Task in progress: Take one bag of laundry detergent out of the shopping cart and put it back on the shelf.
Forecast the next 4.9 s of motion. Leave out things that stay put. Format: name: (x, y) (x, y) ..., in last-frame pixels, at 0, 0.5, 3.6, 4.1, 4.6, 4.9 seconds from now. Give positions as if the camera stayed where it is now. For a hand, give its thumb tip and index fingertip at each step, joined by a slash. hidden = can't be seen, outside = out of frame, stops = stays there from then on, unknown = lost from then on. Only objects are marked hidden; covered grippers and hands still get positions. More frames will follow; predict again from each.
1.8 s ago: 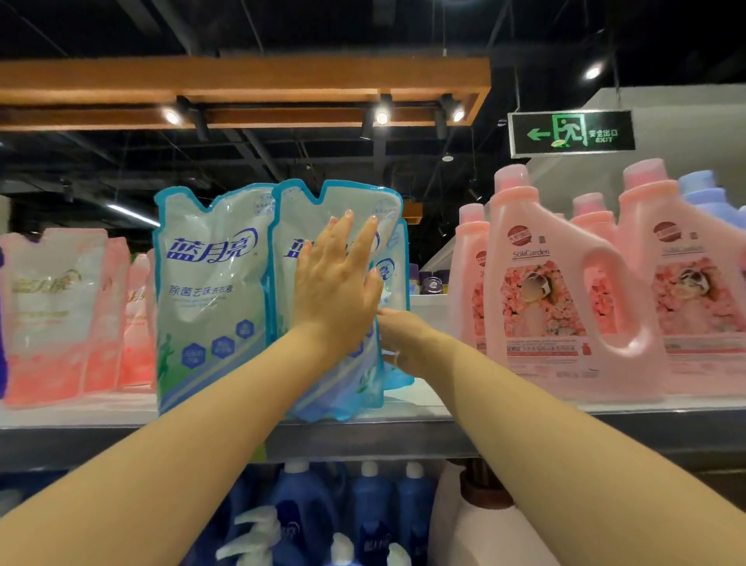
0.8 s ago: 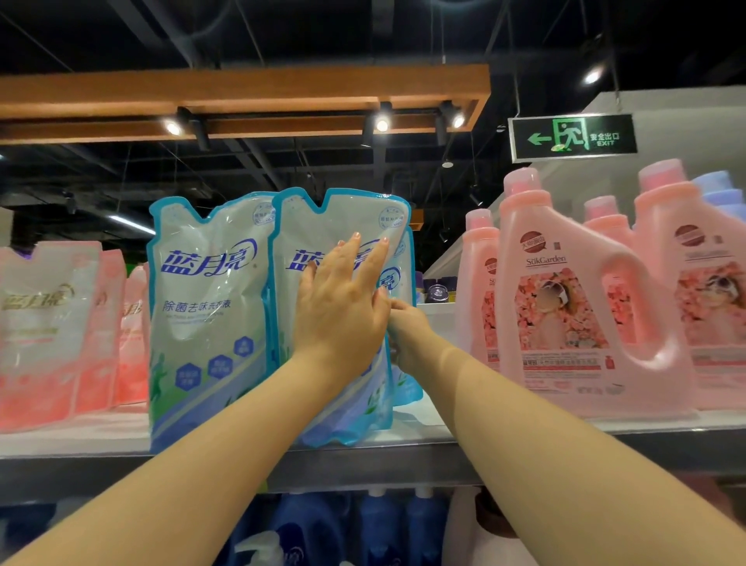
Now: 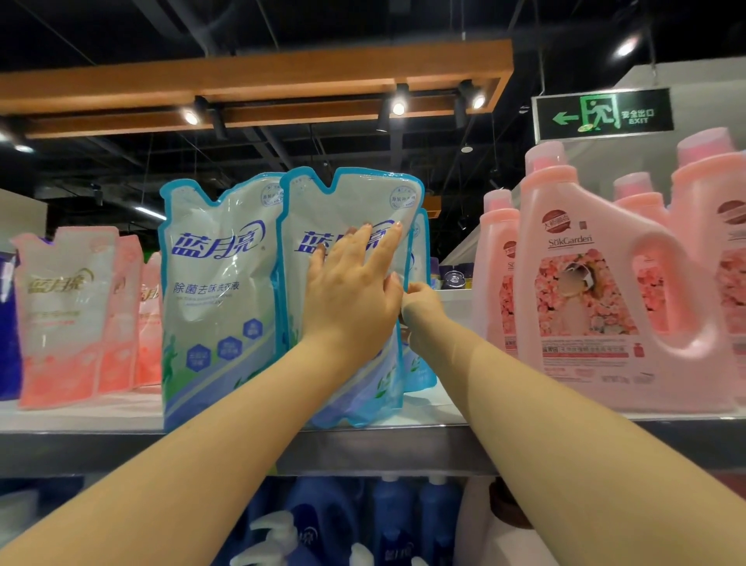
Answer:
left hand: (389, 270)/(388, 225) (399, 259)/(391, 211) (359, 235)/(357, 193) (357, 238)/(356, 197) (362, 271)/(355, 234) (432, 328)/(416, 271)
right hand: (387, 289)/(386, 291) (454, 261)/(439, 275) unknown

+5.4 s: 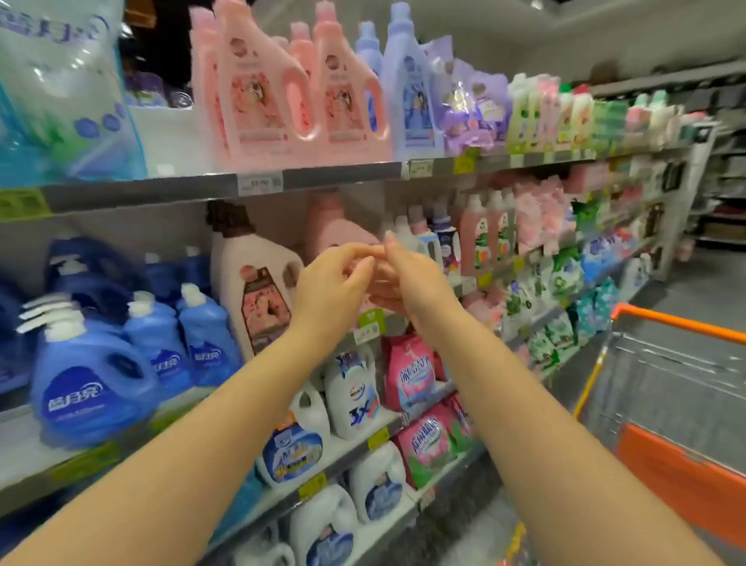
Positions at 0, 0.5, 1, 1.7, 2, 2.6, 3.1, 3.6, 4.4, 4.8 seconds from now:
blue and white detergent pouch: hidden outside outside outside outside outside (687, 290) (332, 125) (186, 76) (187, 90)
left hand: (370, 256)/(387, 250) (676, 460)/(687, 454) outside outside outside (736, 545)/(740, 545) (656, 296)/(627, 280) (299, 118)/(303, 102) (175, 53)/(147, 36) (169, 63)/(146, 50)
right hand: (385, 235)/(353, 255) (682, 449)/(656, 434) outside outside outside outside (656, 306)/(672, 285) (336, 138)/(346, 118) (199, 70)/(209, 58) (204, 83)/(226, 63)

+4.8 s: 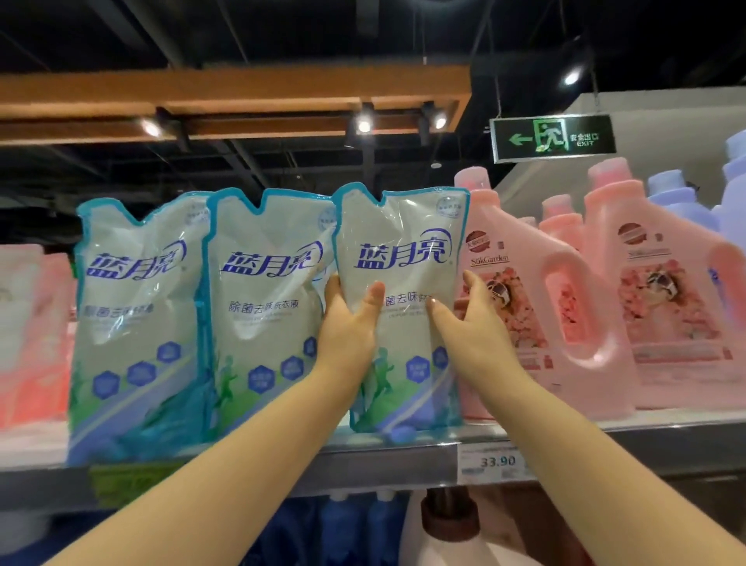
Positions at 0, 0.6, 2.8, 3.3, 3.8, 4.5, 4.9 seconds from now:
blue and white detergent pouch: (401, 307) (397, 311) hidden hidden (382, 312) hidden hidden
left hand: (382, 278)/(362, 266) (405, 344)/(333, 284) unknown
right hand: (424, 295)/(459, 263) (376, 384)/(431, 284) unknown

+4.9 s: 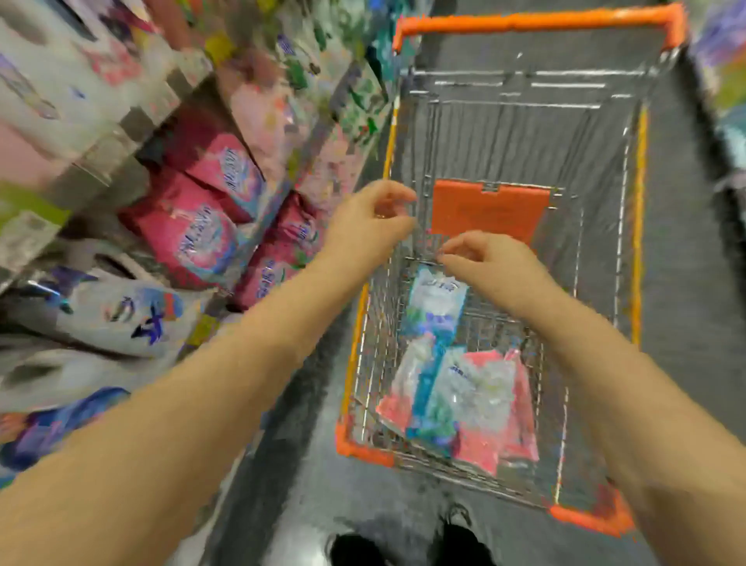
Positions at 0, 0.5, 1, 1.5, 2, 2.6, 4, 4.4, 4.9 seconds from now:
blue and white detergent pouch: (442, 397) (447, 392) (447, 397) (449, 385) (497, 244) hidden hidden hidden hidden
left hand: (413, 223)/(423, 202) (459, 361)/(429, 346) (457, 384)/(433, 378) (452, 358)/(438, 353) (468, 227)/(481, 219) unknown
right hand: (436, 257)/(433, 254) (465, 379)/(476, 380) (450, 389)/(468, 388) (454, 375)/(480, 378) (489, 263)/(518, 223) unknown

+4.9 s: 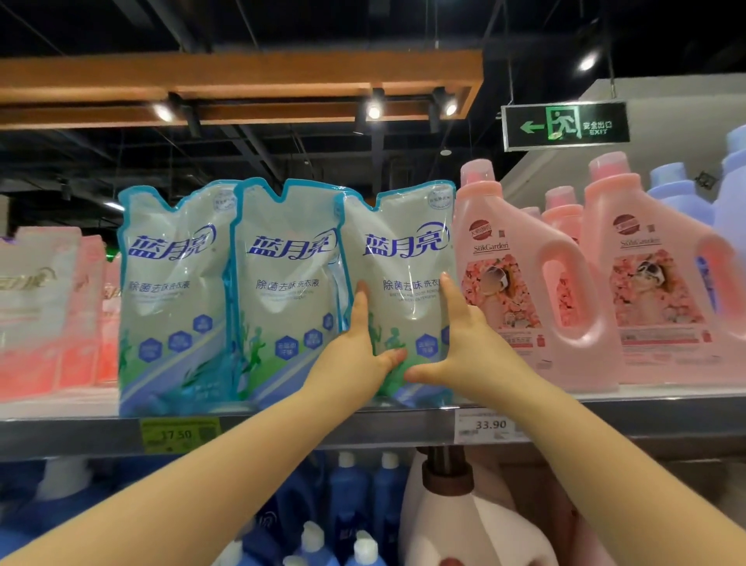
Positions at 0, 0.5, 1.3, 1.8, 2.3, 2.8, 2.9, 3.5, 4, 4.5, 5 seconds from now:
left hand: (402, 346)/(357, 275) (414, 344)/(364, 279) (420, 311)/(353, 275) (407, 319)/(340, 287) (416, 318)/(360, 282) (418, 317)/(358, 285) (413, 318)/(349, 287) (408, 320)/(347, 295) (399, 325)/(346, 290) (414, 347)/(354, 298) (402, 350)/(364, 294)
right hand: (399, 374)/(440, 266) (403, 371)/(444, 287) (410, 361)/(440, 282) (417, 355)/(429, 282) (408, 359)/(434, 287) (407, 362)/(437, 287) (411, 359)/(435, 287) (408, 366)/(432, 293) (416, 364)/(433, 295) (415, 365)/(434, 298) (406, 354)/(436, 298)

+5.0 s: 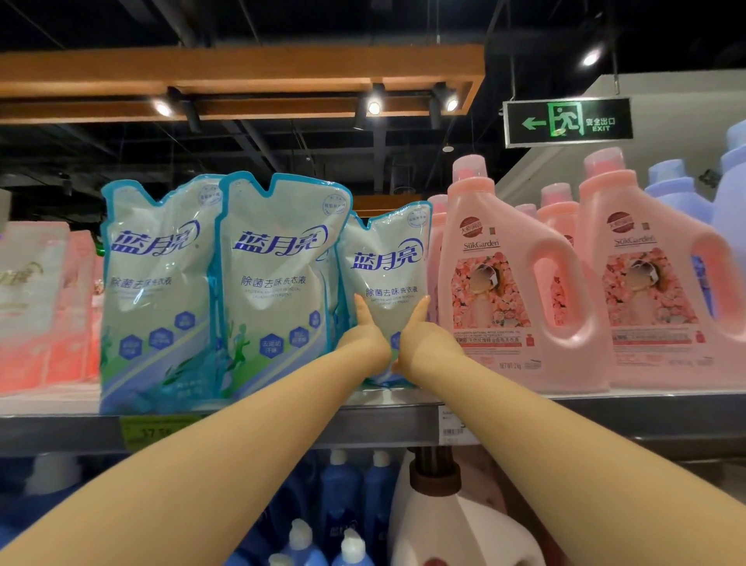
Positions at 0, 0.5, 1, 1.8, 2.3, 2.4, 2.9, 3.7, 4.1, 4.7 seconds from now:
blue and white detergent pouch: (387, 292) (388, 294) (370, 294) stops
left hand: (390, 348)/(354, 292) (391, 348)/(352, 293) (414, 347)/(421, 356) unknown
right hand: (394, 352)/(426, 296) (399, 360)/(426, 299) (438, 350)/(437, 353) unknown

